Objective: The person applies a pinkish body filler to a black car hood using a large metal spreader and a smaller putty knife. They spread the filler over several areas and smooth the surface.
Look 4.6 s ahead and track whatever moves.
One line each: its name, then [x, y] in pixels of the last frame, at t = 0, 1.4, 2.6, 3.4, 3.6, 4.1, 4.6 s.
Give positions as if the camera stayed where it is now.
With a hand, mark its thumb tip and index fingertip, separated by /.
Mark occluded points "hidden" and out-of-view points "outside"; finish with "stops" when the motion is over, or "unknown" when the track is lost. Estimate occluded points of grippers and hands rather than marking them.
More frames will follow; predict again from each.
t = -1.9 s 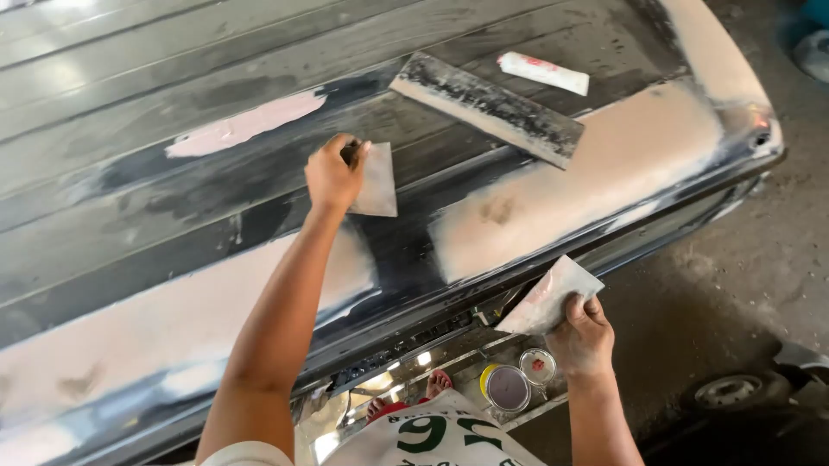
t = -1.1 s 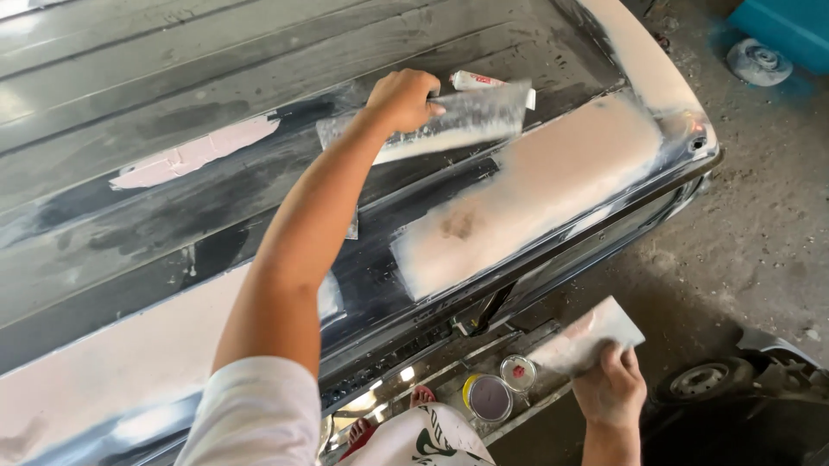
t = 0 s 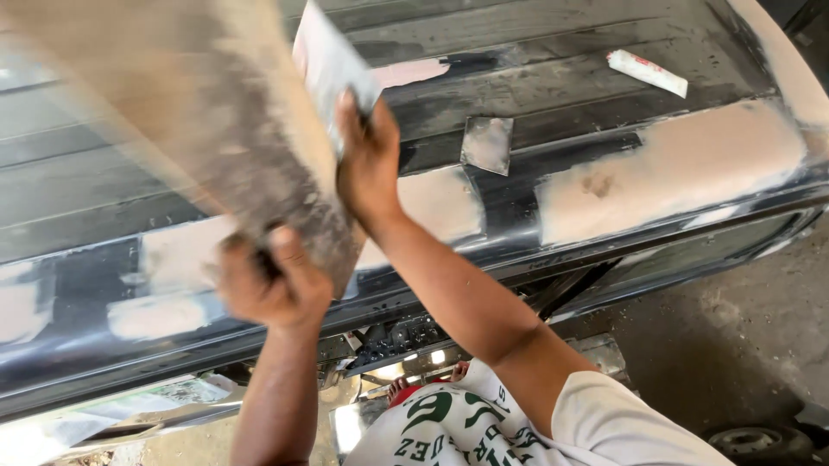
large rectangular metal spreader: [207, 110] [253, 189] [261, 128] [247, 108] [232, 112] [218, 116] [156, 138]
small metal putty knife with pink filler: [333, 71] [409, 148] [419, 202] [502, 149] stops
left hand: [284, 236]/[272, 232] [260, 246]/[275, 270] [273, 190]/[292, 203] [271, 170]/[289, 194] [287, 187]/[305, 207] [273, 192]/[294, 212] [236, 213]/[257, 232]
right hand: [348, 96]/[336, 113] [445, 167]/[435, 161] [431, 225]/[419, 192] [409, 191]/[394, 158] [368, 187]/[348, 148] [359, 193]/[346, 152] [341, 296]/[350, 286]

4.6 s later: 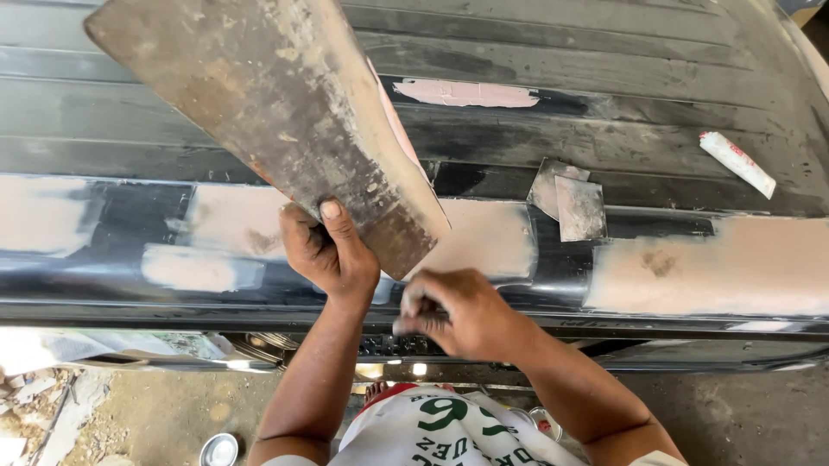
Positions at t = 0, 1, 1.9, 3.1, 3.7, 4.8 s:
large rectangular metal spreader: [278, 116] [204, 120] [232, 110] [230, 115] [419, 155] [458, 89]
left hand: [319, 205]/[333, 231] [251, 214]/[257, 227] [271, 204]/[269, 211] [277, 208]/[275, 215] [416, 163]/[409, 165] [391, 89]/[405, 79]
right hand: [396, 319]/[408, 311] [398, 418]/[387, 418] [399, 418]/[391, 410] [395, 403]/[396, 401] [533, 224]/[537, 176] [531, 112]/[508, 94]

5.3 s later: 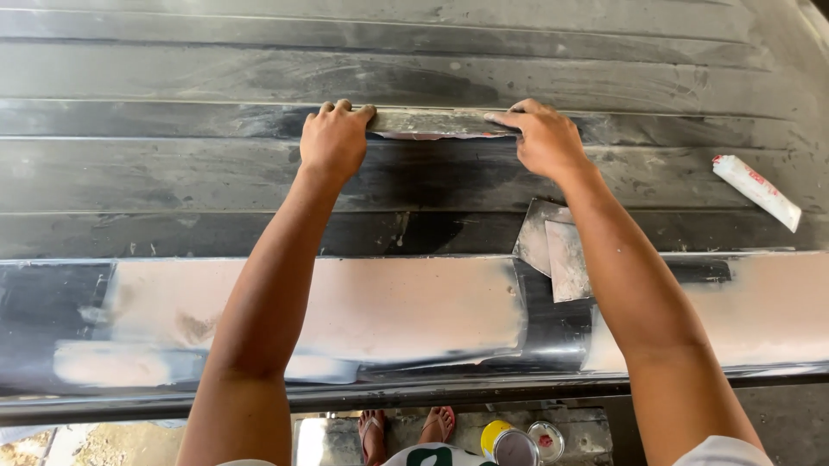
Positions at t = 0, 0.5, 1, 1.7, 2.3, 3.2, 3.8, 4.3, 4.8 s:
large rectangular metal spreader: [434, 123] [434, 132] [428, 122] [431, 134] [432, 126] [432, 123] [431, 137] [418, 144] [415, 135]
left hand: [352, 126]/[370, 115] [354, 138]/[370, 122] [350, 126]/[366, 112] [352, 141]/[367, 123] [354, 131]/[370, 114] [354, 125]/[371, 110] [356, 143]/[370, 125] [339, 149]/[357, 136] [340, 143]/[355, 123]
right hand: [527, 141]/[494, 121] [526, 153]/[491, 134] [518, 139]/[485, 120] [520, 157]/[486, 131] [519, 148]/[488, 122] [522, 141]/[490, 121] [521, 162]/[491, 134] [519, 167]/[486, 142] [505, 159]/[476, 134]

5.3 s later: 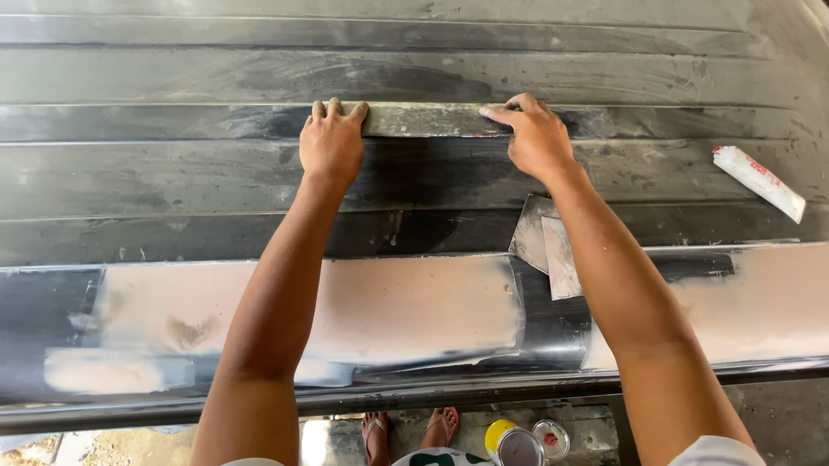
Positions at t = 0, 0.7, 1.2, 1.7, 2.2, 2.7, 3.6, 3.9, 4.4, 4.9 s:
large rectangular metal spreader: [425, 120] [429, 120] [426, 126] [429, 154] [433, 111] [429, 97] [411, 149] [409, 148] [396, 150] [386, 147]
left hand: [349, 126]/[364, 110] [352, 123]/[367, 107] [352, 132]/[366, 113] [350, 168]/[364, 142] [331, 134]/[359, 105] [311, 126]/[346, 91] [331, 166]/[346, 146] [330, 163]/[342, 145] [323, 157]/[327, 149] [314, 154]/[315, 143]
right hand: [519, 137]/[488, 117] [520, 136]/[489, 114] [519, 150]/[491, 123] [526, 181]/[495, 152] [557, 134]/[514, 104] [576, 121]/[522, 87] [515, 163]/[482, 148] [509, 160]/[478, 143] [502, 155]/[468, 141] [488, 152]/[456, 140]

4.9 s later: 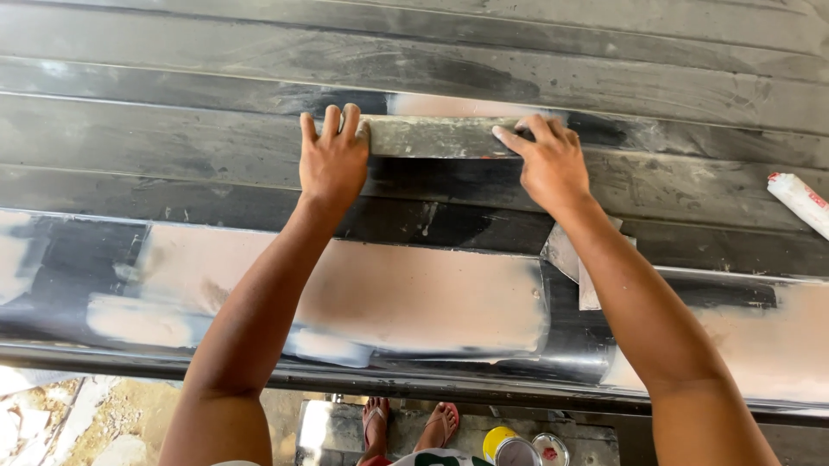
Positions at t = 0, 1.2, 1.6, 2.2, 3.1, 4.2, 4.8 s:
large rectangular metal spreader: [430, 137] [463, 127] [468, 121] [476, 107] [473, 113] [469, 123] [470, 145]
left hand: [359, 136]/[362, 126] [387, 135]/[404, 110] [393, 129]/[407, 103] [389, 115]/[409, 95] [391, 124]/[412, 92] [392, 133]/[411, 99] [392, 154]/[409, 128]
right hand: [532, 153]/[501, 137] [566, 154]/[534, 132] [568, 144]/[536, 124] [579, 136]/[544, 104] [577, 142]/[544, 110] [577, 156]/[536, 121] [580, 178]/[541, 149]

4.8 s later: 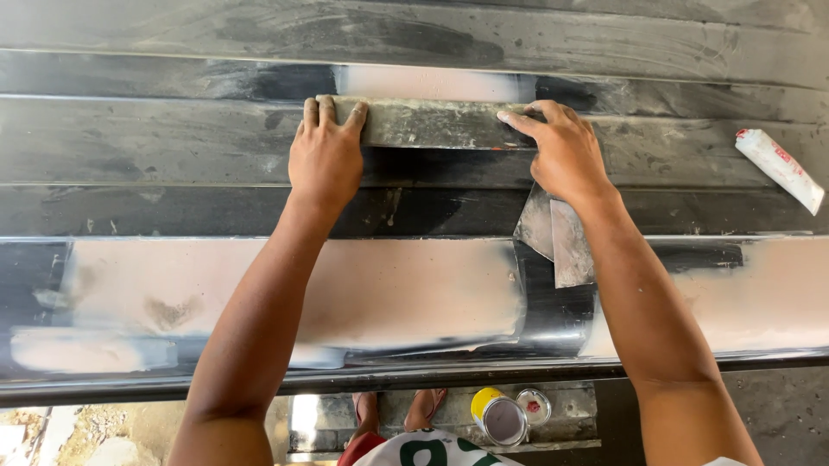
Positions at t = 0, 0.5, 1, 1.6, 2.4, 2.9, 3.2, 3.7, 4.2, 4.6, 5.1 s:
large rectangular metal spreader: [431, 124] [419, 299] [278, 277] [146, 328] [160, 345] [190, 401] [221, 423] [206, 411] [169, 401] [192, 435] [88, 364]
small metal putty knife with pink filler: [573, 245] [573, 245] [573, 245] [580, 249] [463, 404] [412, 377] [318, 279] [263, 365] [278, 315] [314, 156] [199, 465]
left hand: [345, 140]/[361, 109] [261, 343]/[314, 278] [250, 423]/[258, 437] outside/[234, 439] outside/[212, 459] outside outside outside outside outside outside/[116, 433]
right hand: [550, 153]/[508, 122] [597, 318]/[535, 276] [632, 334]/[636, 297] [578, 264]/[624, 244] [475, 385]/[461, 357] [403, 373]/[435, 305] [293, 298]/[321, 193] [256, 382]/[253, 320] [278, 324]/[283, 243] [305, 145]/[330, 83] outside/[217, 390]

